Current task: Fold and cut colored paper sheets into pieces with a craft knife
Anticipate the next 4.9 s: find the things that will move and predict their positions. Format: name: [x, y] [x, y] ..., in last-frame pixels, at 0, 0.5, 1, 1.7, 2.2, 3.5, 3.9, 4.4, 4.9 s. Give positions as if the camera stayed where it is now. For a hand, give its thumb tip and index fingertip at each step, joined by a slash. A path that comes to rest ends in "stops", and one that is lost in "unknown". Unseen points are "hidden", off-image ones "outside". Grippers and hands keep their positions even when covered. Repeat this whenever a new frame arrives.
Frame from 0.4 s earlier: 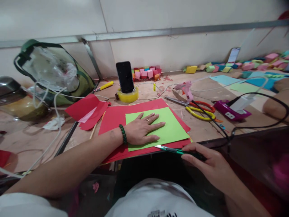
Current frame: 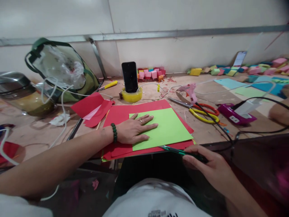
green craft knife: [182, 153] [178, 154] [169, 156] [164, 158] [159, 160] [207, 125] stops
creased lime green paper sheet: [161, 128] [160, 128] [159, 128] [159, 127] hidden [155, 127] [151, 126] [154, 125] [157, 121]
stack of red and colored paper: [121, 115] [121, 115] [121, 115] [121, 115] [121, 115] [121, 115] [121, 115] [122, 134] [125, 131]
left hand: [151, 138]/[159, 125] [150, 138]/[157, 126] [150, 138]/[158, 125] [143, 137]/[151, 125] unknown
right hand: [184, 156]/[184, 155] [180, 156]/[181, 155] [174, 157]/[175, 157] [171, 158]/[172, 158] [166, 159]/[167, 158] [177, 142]/[175, 131] [196, 145]/[192, 131] [184, 150]/[179, 147] [189, 136]/[186, 137]

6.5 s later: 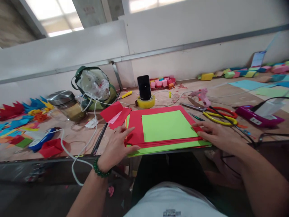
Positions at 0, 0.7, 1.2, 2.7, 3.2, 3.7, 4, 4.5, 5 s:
creased lime green paper sheet: [167, 125] [167, 125] [163, 123] [163, 122] [163, 122] [161, 122] [161, 123] [162, 125] [162, 126]
stack of red and colored paper: [138, 130] [136, 128] [134, 124] [138, 123] [137, 122] [135, 122] [136, 119] [137, 123] [137, 123]
left hand: [139, 145]/[135, 128] [132, 142]/[138, 141] [140, 148]/[139, 134] [140, 145]/[138, 131] [140, 150]/[138, 130] [139, 148]/[139, 132] [147, 148]/[144, 124] [155, 143]/[156, 133] [170, 142]/[170, 136]
right hand: [197, 131]/[192, 128] [160, 152]/[161, 153] [154, 145]/[157, 143] [189, 144]/[189, 129] [182, 142]/[182, 130] [174, 146]/[171, 128] [173, 140]/[172, 123] [181, 135]/[180, 141] [192, 136]/[181, 133]

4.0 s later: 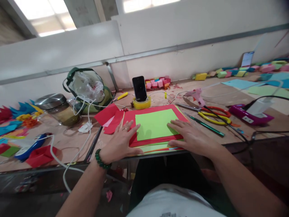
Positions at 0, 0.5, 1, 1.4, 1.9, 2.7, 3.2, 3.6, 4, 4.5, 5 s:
creased lime green paper sheet: [157, 124] [159, 126] [159, 127] [160, 128] [164, 129] [178, 133] [161, 110] [165, 109] [165, 116] [164, 155] [176, 143]
left hand: [143, 152]/[140, 126] [151, 146]/[152, 135] [167, 144]/[166, 138] [173, 143]/[171, 145] [176, 142]/[174, 142] [166, 137]/[160, 143] [147, 96]/[141, 89] [151, 106]/[157, 107] [153, 102]/[154, 102] [172, 141]/[165, 141] [175, 128]/[168, 130]
right hand: [169, 142]/[168, 124] [177, 137]/[176, 142] [188, 137]/[177, 134] [188, 139]/[179, 139] [185, 138]/[179, 134] [172, 126]/[174, 122] [174, 110]/[177, 114] [175, 110]/[175, 113] [175, 114]/[179, 119] [171, 141]/[180, 142] [184, 121]/[186, 110]

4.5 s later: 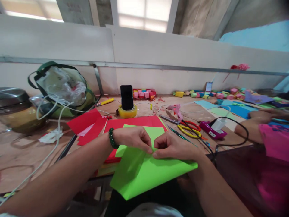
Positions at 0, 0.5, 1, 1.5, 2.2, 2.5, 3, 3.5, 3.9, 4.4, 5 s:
creased lime green paper sheet: [147, 171] [158, 156] [162, 155] [161, 156] [163, 156] [164, 156] [164, 156] [162, 156] [160, 157] [156, 165] [156, 163]
left hand: [155, 154]/[148, 154] [159, 140]/[152, 142] [159, 147]/[157, 146] [160, 144]/[156, 146] [160, 149]/[158, 146] [160, 151]/[159, 148] [161, 149]/[160, 149] [161, 148]/[156, 151] [160, 149]/[155, 152] stops
right hand: [154, 154]/[162, 155] [167, 134]/[168, 122] [169, 135]/[178, 120] [169, 137]/[177, 122] [170, 136]/[180, 120] [171, 136]/[183, 120] [170, 137]/[183, 120] [181, 129]/[188, 118] [187, 131]/[194, 119] [189, 130]/[194, 120] [181, 136]/[187, 121]

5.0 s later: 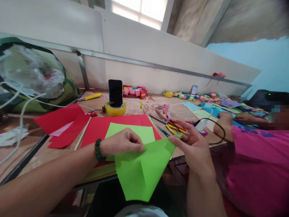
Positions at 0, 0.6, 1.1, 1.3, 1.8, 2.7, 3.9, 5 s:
creased lime green paper sheet: [142, 166] [140, 168] [124, 151] [116, 143] [115, 145] [114, 147] [118, 144] [115, 144]
left hand: [147, 151]/[140, 154] [146, 151]/[139, 154] [132, 132]/[126, 134] [124, 126]/[117, 126] [122, 131]/[116, 130] [126, 129]/[139, 129] [109, 171]/[126, 157] [103, 183]/[121, 167]
right hand: [169, 136]/[176, 121] [174, 133]/[177, 120] [152, 117]/[155, 109] [138, 115]/[142, 111] [136, 123]/[139, 117] [136, 123]/[142, 118] [134, 126]/[141, 118] [138, 117]/[138, 113]

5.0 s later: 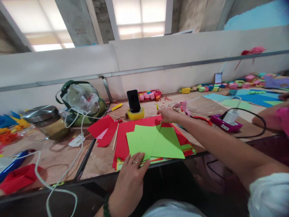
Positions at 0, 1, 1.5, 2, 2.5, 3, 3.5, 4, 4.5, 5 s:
creased lime green paper sheet: [141, 143] [152, 127] [152, 138] [150, 135] stops
left hand: [137, 172]/[149, 161] [142, 135]/[146, 133] [142, 144]/[143, 146] [143, 139]/[135, 144] [143, 138]/[132, 143] [142, 136]/[133, 142] [142, 137]/[133, 143] [142, 135]/[133, 143] [142, 140]/[133, 145] [142, 141]/[133, 145]
right hand: [156, 119]/[156, 115] [164, 124]/[155, 121] [165, 147]/[162, 141] [162, 138]/[167, 136] [163, 137]/[163, 128] [163, 136]/[162, 127] [163, 136]/[162, 129] stops

